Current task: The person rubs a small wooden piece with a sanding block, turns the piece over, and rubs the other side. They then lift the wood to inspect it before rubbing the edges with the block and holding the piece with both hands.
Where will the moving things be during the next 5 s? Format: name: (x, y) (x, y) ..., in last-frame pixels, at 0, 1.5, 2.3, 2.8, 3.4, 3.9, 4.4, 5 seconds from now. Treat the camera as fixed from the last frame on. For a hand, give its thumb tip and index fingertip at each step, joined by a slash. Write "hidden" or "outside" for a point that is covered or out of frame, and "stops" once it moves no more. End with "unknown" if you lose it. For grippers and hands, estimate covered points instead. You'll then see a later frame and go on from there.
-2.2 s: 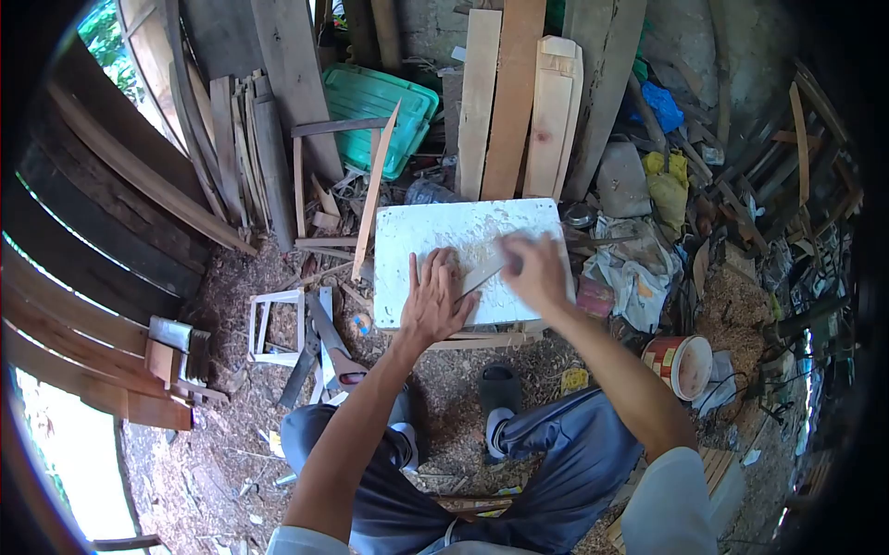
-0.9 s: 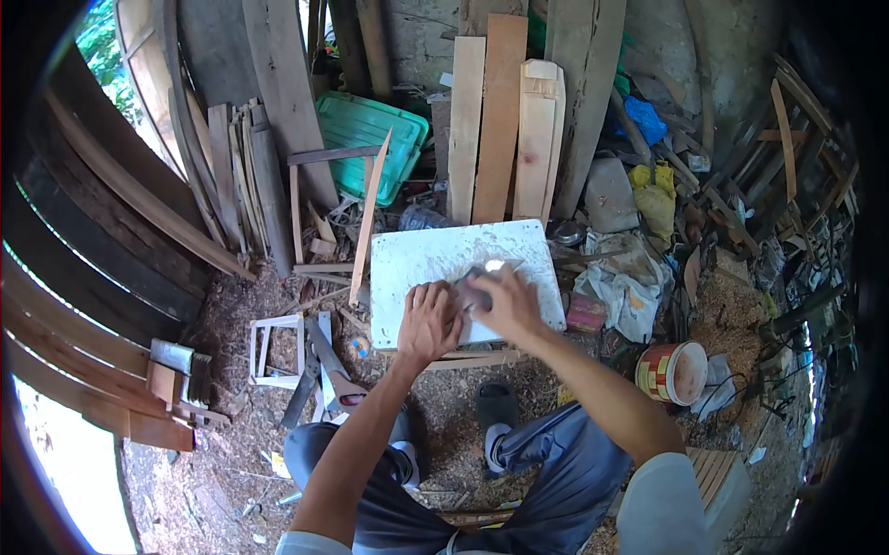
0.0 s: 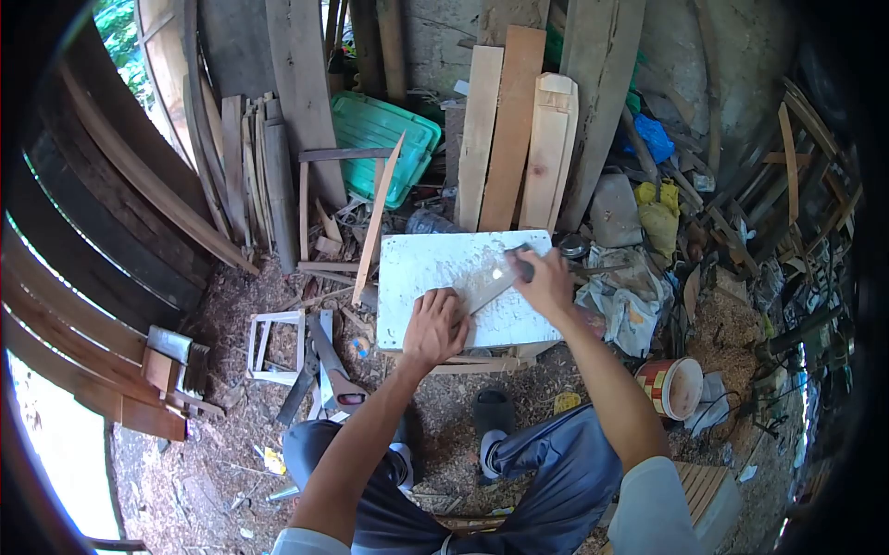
thin pale wooden strip: (482, 289) (471, 293) (476, 295) (470, 295) (479, 295) (493, 275) stops
dark sanding block: (521, 264) (485, 299) (504, 281) (483, 297) (519, 264) (515, 266) (491, 297) (509, 277)
left hand: (466, 320)/(456, 306) (469, 319)/(457, 305) (464, 320)/(454, 307) (466, 319)/(455, 306) (460, 321)/(453, 306) (455, 304)/(441, 282) (467, 311)/(463, 291) (471, 311)/(465, 294)
right hand: (515, 282)/(518, 260) (483, 318)/(480, 293) (499, 296)/(500, 272) (487, 314)/(481, 291) (509, 281)/(515, 258) (517, 287)/(514, 261) (493, 315)/(487, 284) (512, 295)/(511, 268)

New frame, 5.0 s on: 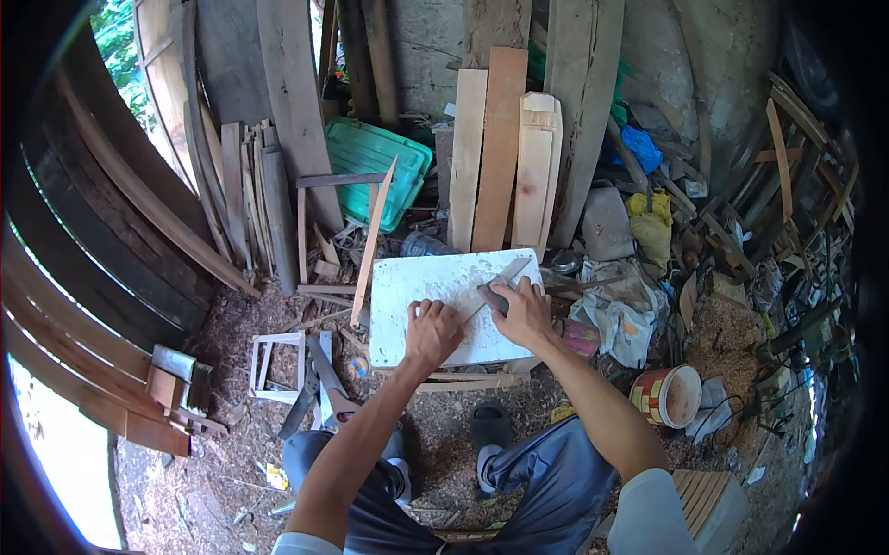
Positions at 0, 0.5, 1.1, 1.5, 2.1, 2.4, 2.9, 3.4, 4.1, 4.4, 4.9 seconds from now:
thin pale wooden strip: (479, 297) (453, 310) stops
dark sanding block: (495, 296) (483, 298) (450, 319) (463, 308) (474, 299) (480, 296) (484, 292) (464, 307) (505, 276) (462, 303) (475, 296)
left hand: (459, 330)/(453, 313) (427, 311)/(408, 289) stops
right hand: (498, 313)/(497, 287) (482, 315)/(482, 291) (455, 331)/(453, 308) (467, 329)/(457, 303) (482, 315)/(473, 292) (479, 317)/(474, 293) (478, 308)/(477, 285) (462, 324)/(457, 299) (500, 292)/(503, 272) (468, 322)/(462, 300) (478, 311)/(470, 291)

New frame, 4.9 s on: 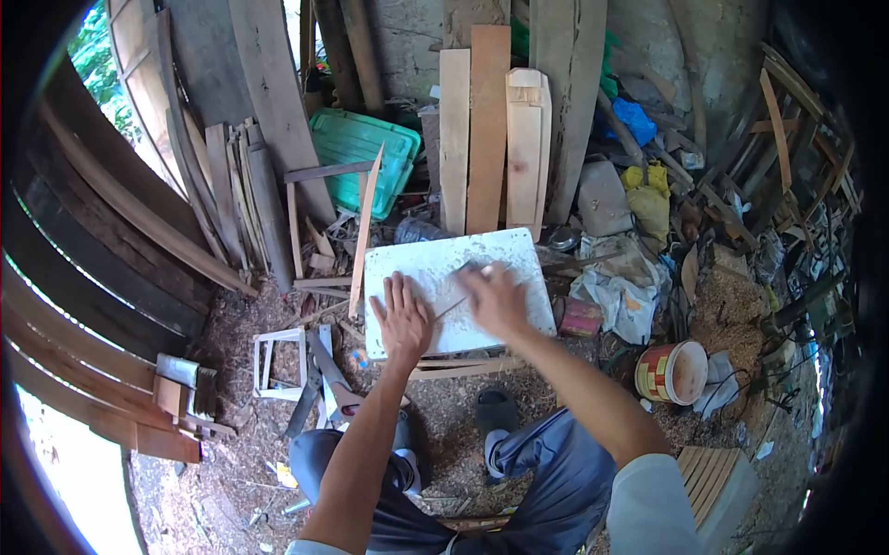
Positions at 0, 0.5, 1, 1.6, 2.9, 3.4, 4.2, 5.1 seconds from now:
dark sanding block: (469, 280) (493, 266) (502, 262) (500, 261) (502, 257) (501, 261) (484, 271) (444, 304)
right hand: (473, 296)/(464, 275) (495, 279)/(491, 259) (498, 282)/(495, 258) (498, 278)/(496, 253) (501, 274)/(498, 254) (499, 279)/(502, 254) (487, 292)/(482, 264) (451, 319)/(445, 289)

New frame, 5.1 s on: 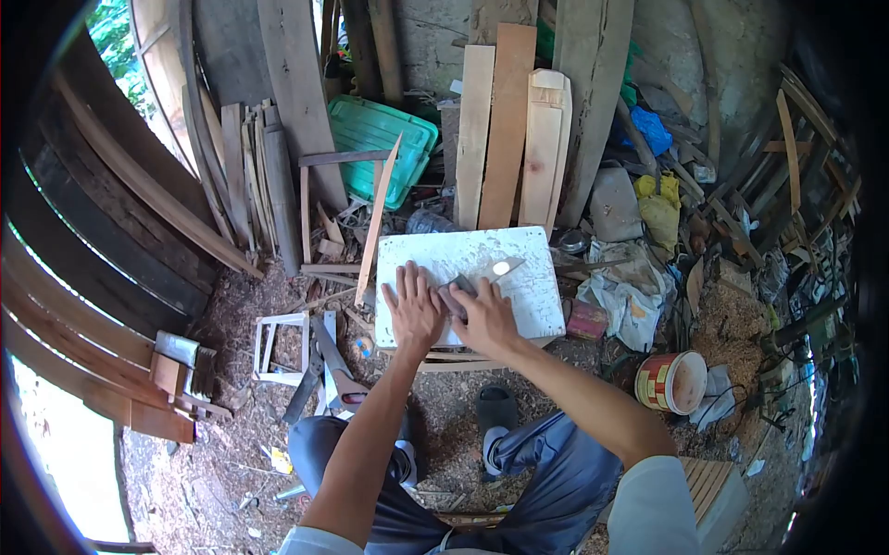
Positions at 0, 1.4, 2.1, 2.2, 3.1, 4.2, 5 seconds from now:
dark sanding block: (457, 296) (521, 256) (454, 297) (482, 273) (481, 274) (514, 260) (523, 255)
right hand: (464, 311)/(460, 281) (514, 272)/(518, 249) (460, 308)/(455, 282) (483, 291)/(478, 268) (482, 297)/(481, 269) (509, 279)/(510, 255) (517, 275)/(520, 251)

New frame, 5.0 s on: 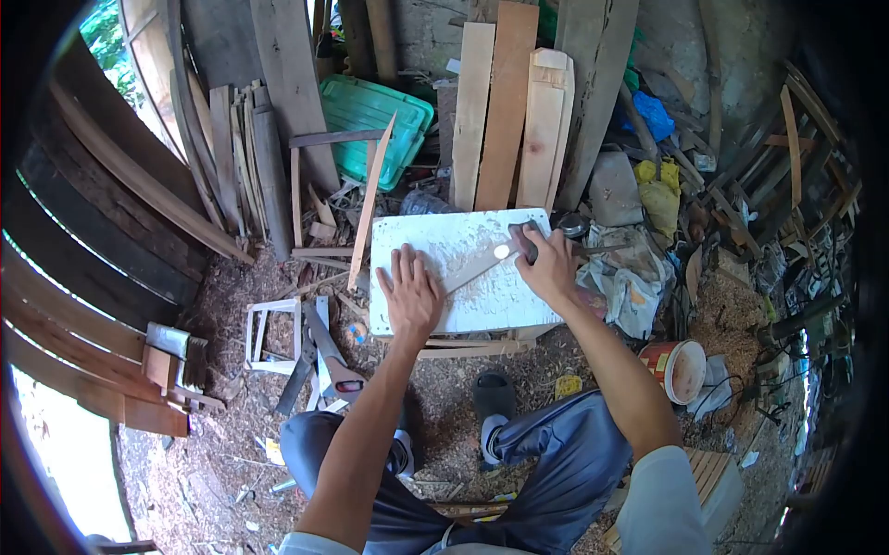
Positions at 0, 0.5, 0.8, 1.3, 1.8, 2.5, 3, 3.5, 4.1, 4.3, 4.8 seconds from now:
thin pale wooden strip: (469, 269) (479, 263) (482, 263) (484, 239) (474, 249) (411, 208) (399, 214) (425, 204) (432, 202) (430, 202) (414, 246)
dark sanding block: (525, 239) (525, 239) (523, 237) (520, 252) (511, 259) (511, 259) (511, 259) (511, 259) (511, 259) (511, 259) (510, 251)
left hand: (425, 275)/(415, 255) (446, 289)/(447, 277) (445, 295)/(459, 272) (453, 269)/(445, 265) (465, 261)/(467, 257) (436, 239)/(429, 217) (363, 200)/(382, 207) (354, 199)/(362, 200) (353, 200)/(365, 201) (372, 208)/(369, 200) (413, 221)/(416, 210)
right hand: (519, 259)/(521, 234) (522, 258)/(525, 229) (522, 254)/(526, 225) (519, 244)/(527, 219) (491, 214)/(487, 209) (455, 235)/(457, 223) (466, 227)/(450, 227) (495, 211)/(499, 198) (522, 195)/(515, 195) (513, 199)/(512, 193) (481, 252)/(490, 252)

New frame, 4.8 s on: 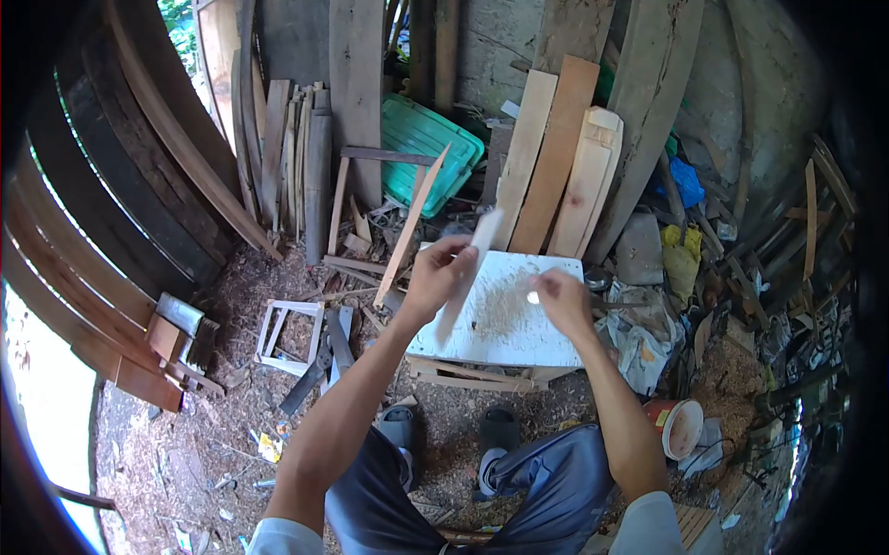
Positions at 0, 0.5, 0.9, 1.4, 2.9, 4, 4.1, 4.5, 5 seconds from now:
thin pale wooden strip: (468, 275) (491, 306) (482, 313) hidden (485, 309) (479, 316) (485, 311) (487, 309) (476, 315)
dark sanding block: (551, 294) (547, 289) (514, 294) (516, 291) (511, 290) (503, 310) (516, 291) (524, 283) (503, 296)
left hand: (472, 252)/(474, 242) (481, 313)/(480, 297) (476, 315)/(455, 281) unknown
right hand: (524, 291)/(531, 292) (542, 304)/(553, 272) (504, 309)/(510, 283) (505, 312)/(510, 285) (509, 311)/(506, 283) (489, 330)/(497, 301) (506, 308)/(514, 281) (519, 305)/(516, 274) (500, 316)/(497, 289)

